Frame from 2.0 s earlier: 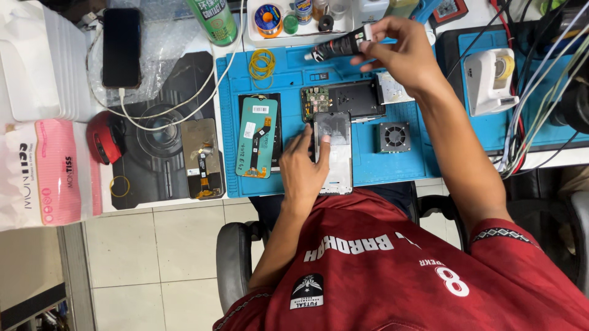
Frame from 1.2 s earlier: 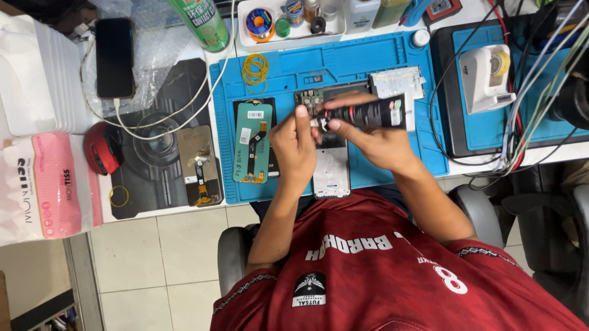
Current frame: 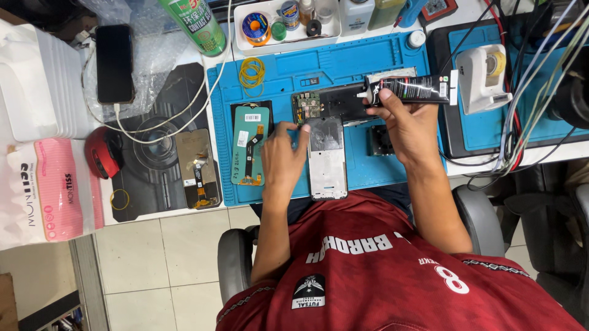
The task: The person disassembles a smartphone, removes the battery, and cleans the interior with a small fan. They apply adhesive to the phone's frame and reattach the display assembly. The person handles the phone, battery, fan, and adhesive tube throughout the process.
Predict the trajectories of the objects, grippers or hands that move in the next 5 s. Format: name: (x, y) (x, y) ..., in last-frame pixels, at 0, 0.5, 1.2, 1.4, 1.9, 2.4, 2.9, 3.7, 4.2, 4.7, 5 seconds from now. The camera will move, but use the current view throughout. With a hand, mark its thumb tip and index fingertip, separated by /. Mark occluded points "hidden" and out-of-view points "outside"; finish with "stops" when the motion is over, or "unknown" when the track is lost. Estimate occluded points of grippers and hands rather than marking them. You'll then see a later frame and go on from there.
black adhesive tube: (410, 90) (407, 100) (412, 171) (411, 173) (399, 174) stops
black and silver phone frame: (327, 157) (328, 162) (353, 154) (356, 155) stops
left hand: (305, 127)/(294, 131) (320, 133)/(304, 136) (343, 139)/(333, 106) (353, 140)/(337, 105) (348, 150)/(339, 105) (349, 148)/(340, 107) stops
right hand: (382, 91)/(383, 81) (376, 104)/(380, 91) (369, 157)/(388, 148) (367, 156)/(386, 147) (362, 158)/(374, 148) stops

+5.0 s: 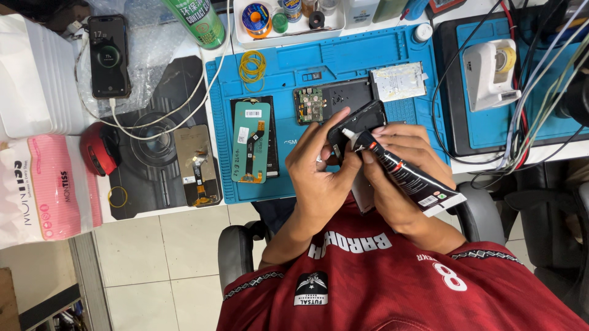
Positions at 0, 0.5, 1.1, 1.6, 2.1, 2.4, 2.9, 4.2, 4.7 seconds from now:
black adhesive tube: (402, 172) (405, 171) (431, 159) (430, 157) (430, 156) (431, 156) (433, 156) (462, 121) (436, 121)
black and silver phone frame: (363, 154) (363, 152) (370, 153) (374, 149) (376, 146) (378, 145) (378, 146) (349, 133) (343, 144)
left hand: (355, 145)/(345, 108) (354, 144)/(345, 109) (352, 143)/(345, 108) (354, 143)/(346, 110) (353, 144)/(346, 110) (353, 144)/(346, 110) (352, 143)/(346, 110) (327, 115)/(316, 110) (302, 117)/(298, 89)
right hand: (362, 154)/(376, 145) (365, 152)/(379, 146) (393, 135)/(406, 131) (390, 131)/(405, 128) (392, 131)/(406, 128) (392, 130)/(406, 128) (394, 129)/(409, 129) (432, 107)/(440, 99) (404, 111)/(413, 103)

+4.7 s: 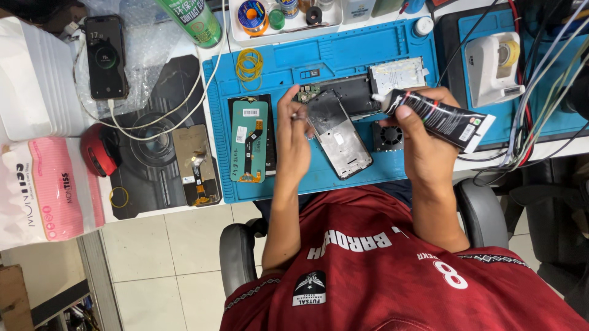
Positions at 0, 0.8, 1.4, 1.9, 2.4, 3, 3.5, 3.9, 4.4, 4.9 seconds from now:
black adhesive tube: (436, 118) (392, 143) (393, 147) (396, 149) (395, 149) (380, 113) (340, 80) (332, 58) (324, 46) (323, 48)
black and silver phone frame: (338, 134) (338, 134) (338, 134) (338, 134) (338, 134) (338, 134) (338, 134) (338, 134) (332, 142) (324, 142)
small white tube cap: hidden (315, 109) (320, 118) (320, 119) (334, 125) (316, 119) (286, 104) (293, 70) (291, 55) (288, 55)
left hand: (301, 116)/(297, 87) (320, 110)/(309, 92) (324, 119)/(311, 97) (325, 120)/(311, 97) (340, 132)/(339, 115) (331, 111)/(314, 87) (307, 95)/(302, 83) (308, 106)/(276, 88) (327, 125)/(302, 101) (326, 121)/(315, 95)
right hand: (403, 109)/(412, 100) (359, 137)/(372, 124) (363, 141)/(377, 127) (362, 142)/(376, 128) (361, 140)/(377, 128) (352, 116)/(363, 105) (357, 57)/(350, 41) (353, 36)/(349, 40) (344, 43)/(348, 24) (346, 58)/(352, 22)

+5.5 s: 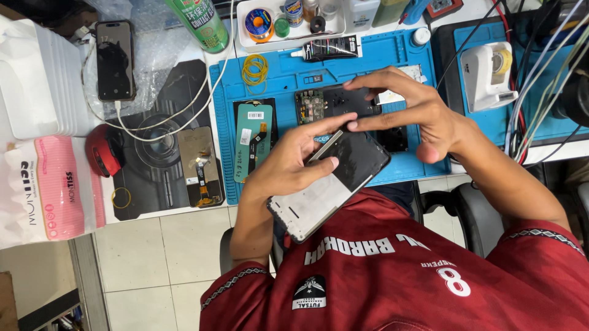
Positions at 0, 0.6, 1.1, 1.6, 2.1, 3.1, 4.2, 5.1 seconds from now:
black and silver phone frame: (328, 182) (331, 192) (333, 194) (335, 196) (336, 189) (333, 183) (338, 179) (335, 174)
left hand: (336, 163)/(351, 116) (336, 178)/(360, 126) (340, 185)/(369, 131) (347, 188)/(369, 131) (343, 179)/(363, 121) (333, 175)/(355, 114) (342, 174)/(352, 114) (339, 169)/(343, 107)
right hand: (432, 160)/(357, 125) (483, 186)/(380, 130) (477, 205)/(392, 140) (480, 199)/(386, 143) (492, 216)/(394, 153) (485, 233)/(411, 149) (470, 230)/(402, 152) (468, 217)/(402, 147)

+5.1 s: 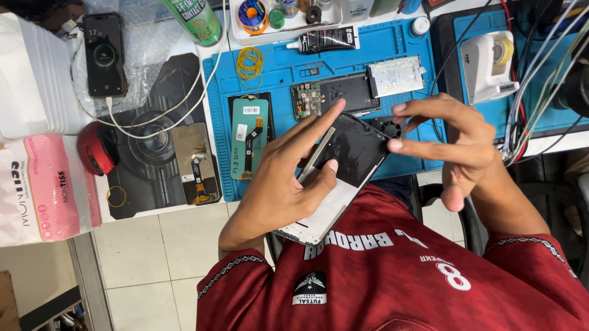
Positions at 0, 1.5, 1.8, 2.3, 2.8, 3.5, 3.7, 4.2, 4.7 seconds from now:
black and silver phone frame: (329, 179) (357, 156) (381, 196) (383, 207) (378, 188) (365, 150) (366, 151) (360, 141) (326, 138)
left hand: (336, 166)/(339, 102) (350, 140)/(334, 93) (366, 181)/(345, 123) (368, 193)/(341, 136) (363, 170)/(336, 117) (356, 135)/(328, 88) (357, 135)/(329, 88) (351, 127)/(326, 78) (328, 126)/(332, 87)
right hand: (468, 215)/(401, 142) (404, 91)/(398, 88) (428, 129)/(424, 116) (430, 137)/(425, 125) (419, 115)/(415, 105) (405, 86)/(400, 78) (406, 87)/(401, 79) (398, 77)/(394, 61) (344, 51)/(339, 24)

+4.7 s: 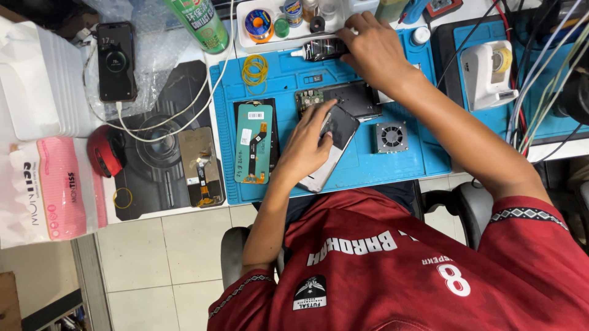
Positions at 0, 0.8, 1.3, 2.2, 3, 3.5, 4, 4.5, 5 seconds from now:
black adhesive tube: (329, 49) (376, 72) (394, 88) (435, 72) (421, 115) (404, 131) stops
black and silver phone frame: (329, 147) (330, 148) (330, 148) (329, 148) (348, 129) (353, 134) stops
small white tube cap: (296, 53) (334, 111) (324, 136) hidden hidden hidden hidden hidden hidden
left hand: (330, 135)/(335, 97) (344, 115)/(330, 90) (343, 112)/(344, 115) (331, 110)/(318, 100) (339, 107)/(339, 88) (340, 113)/(338, 94) stops
right hand: (346, 62)/(341, 36) (399, 50)/(404, 32) (385, 100)/(380, 81) (403, 89)/(416, 64) (380, 108)/(392, 93) (367, 113)/(375, 104) stops

